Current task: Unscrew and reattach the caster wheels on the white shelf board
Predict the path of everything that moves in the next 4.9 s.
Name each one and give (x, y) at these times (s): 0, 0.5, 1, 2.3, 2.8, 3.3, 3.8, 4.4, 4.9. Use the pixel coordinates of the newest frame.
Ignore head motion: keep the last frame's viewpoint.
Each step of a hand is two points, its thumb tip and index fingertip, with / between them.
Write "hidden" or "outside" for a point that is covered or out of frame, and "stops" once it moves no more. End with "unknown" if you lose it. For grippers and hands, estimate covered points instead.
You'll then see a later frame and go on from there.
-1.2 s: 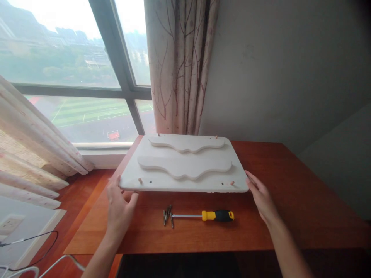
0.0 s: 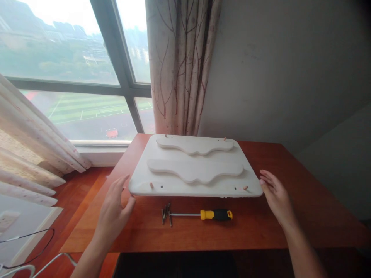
white scalloped trim rail: (195, 146) (195, 146) (194, 145) (195, 141) (195, 139) (195, 138) (196, 131) stops
left hand: (132, 194)/(130, 176) (136, 170)/(138, 161) (155, 147)/(157, 141) (163, 145)/(161, 139) (162, 141)/(160, 137) (162, 139)/(161, 139) (165, 131)/(164, 131) stops
right hand: (261, 180)/(260, 171) (244, 161)/(241, 155) (231, 145)/(229, 141) (229, 145)/(227, 141) (229, 143)/(226, 139) (228, 140)/(227, 138) (228, 133)/(227, 131) stops

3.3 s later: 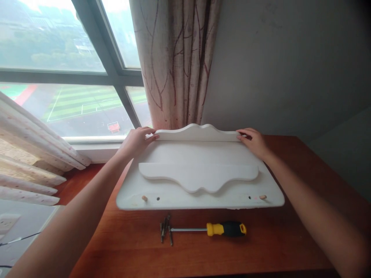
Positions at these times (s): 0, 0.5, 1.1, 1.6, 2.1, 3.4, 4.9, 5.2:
white scalloped trim rail: (198, 134) (199, 126) (199, 126) (199, 127) (199, 128) (196, 131) stops
white scalloped trim rail: (199, 175) (199, 175) (199, 175) (199, 175) (199, 175) (199, 175) (199, 159) (200, 167)
left hand: (158, 137)/(157, 136) (160, 127)/(160, 127) (159, 127)/(161, 126) (160, 128)/(161, 126) (159, 129)/(160, 126) (153, 134)/(157, 127) (150, 162)/(151, 151) (144, 166)/(148, 161)
right hand: (238, 135)/(235, 132) (237, 126)/(236, 124) (237, 128)/(236, 125) (237, 130)/(235, 127) (236, 131)/(234, 129) (240, 138)/(239, 127) (251, 163)/(245, 157) (263, 168)/(254, 167)

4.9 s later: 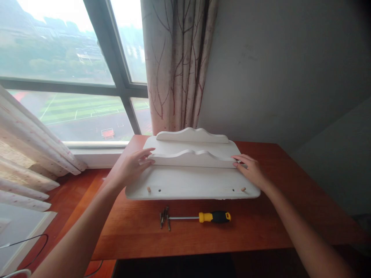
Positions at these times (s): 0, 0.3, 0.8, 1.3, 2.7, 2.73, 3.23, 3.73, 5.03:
white shelf board with casters: (192, 164) (192, 164) (192, 164) (192, 164) (192, 164) (192, 164) (192, 164) (192, 164) (198, 138)
white scalloped trim rail: (192, 136) (192, 136) (192, 136) (192, 136) (192, 136) (192, 136) (192, 136) (192, 136) (198, 99)
white scalloped trim rail: (194, 159) (195, 166) (194, 173) (197, 175) (197, 183) (197, 183) (197, 183) (197, 186) hidden
left hand: (154, 160)/(154, 152) (150, 162)/(152, 159) (150, 173)/(151, 172) (149, 176)/(150, 175) (146, 190)/(146, 182) (146, 190)/(146, 182) (146, 191)/(146, 185) (131, 169)/(132, 163) (127, 143)/(125, 152)
right hand: (235, 163)/(231, 158) (243, 166)/(238, 166) (245, 173)/(239, 172) (246, 175)/(240, 175) (253, 190)/(247, 184) (252, 190)/(247, 184) (252, 190)/(246, 183) (259, 177)/(253, 169) (259, 150)/(265, 148)

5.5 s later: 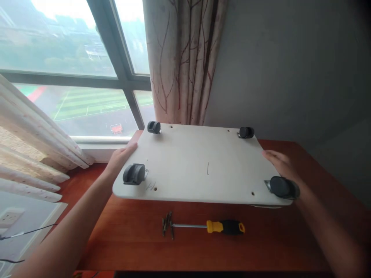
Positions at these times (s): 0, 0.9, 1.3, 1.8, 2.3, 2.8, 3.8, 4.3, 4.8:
white shelf board with casters: (203, 145) (199, 160) stops
yellow and black screwdriver: (210, 226) (210, 226) (210, 226) (210, 226) (213, 227) (216, 226) (219, 222) (221, 220) (220, 218)
dark metal screw: (173, 232) (173, 232) (173, 232) (173, 232) (173, 232) (176, 228) (182, 221) (190, 227) (199, 226)
dark metal screw: hidden hidden hidden hidden (170, 218) (178, 217) (182, 215) (179, 219) (179, 219)

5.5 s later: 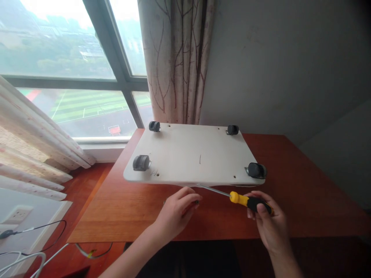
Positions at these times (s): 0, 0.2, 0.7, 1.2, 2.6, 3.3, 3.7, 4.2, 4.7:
yellow and black screwdriver: (234, 197) (261, 188) (294, 172) (282, 164) (272, 165) (263, 162) (256, 164) (252, 163) (253, 162)
left hand: (195, 203)/(202, 203) (202, 187)/(209, 186) (236, 173)/(242, 171) (237, 173)/(244, 171) (226, 181)/(232, 176) (157, 200)/(162, 196) (147, 196)/(151, 192) (147, 194)/(150, 189) (156, 198)/(161, 191)
right hand: (257, 202)/(253, 194) (295, 198)/(295, 183) (316, 166)/(346, 139) (302, 155)/(324, 127) (290, 155)/(304, 132) (279, 149)/(293, 134) (269, 154)/(277, 136) (281, 145)/(269, 130) (282, 142)/(274, 126)

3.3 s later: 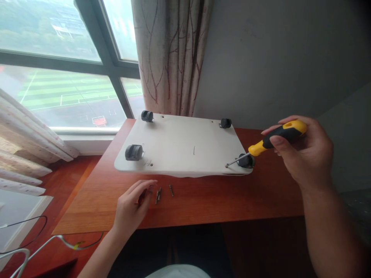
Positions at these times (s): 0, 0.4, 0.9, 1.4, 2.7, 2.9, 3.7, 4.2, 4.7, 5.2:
yellow and black screwdriver: (254, 151) (247, 153) (245, 152) (246, 150) (247, 152) (248, 153) (249, 153) (247, 151) stops
left hand: (150, 190)/(156, 185) (140, 186)/(144, 182) (140, 184)/(143, 179) (148, 188)/(154, 181) (150, 187)/(155, 182) (150, 187)/(155, 181) (149, 187)/(155, 182) (150, 187)/(155, 182) (159, 184)/(162, 182) (170, 187)/(167, 189)
right hand: (268, 139)/(281, 125) (259, 144)/(267, 128) (270, 135)/(261, 122) (271, 133)/(265, 118) (270, 135)/(266, 118) (266, 136)/(269, 121) (274, 135)/(268, 121) (271, 134)/(267, 118) (256, 136)/(263, 122) (256, 141)/(263, 119)

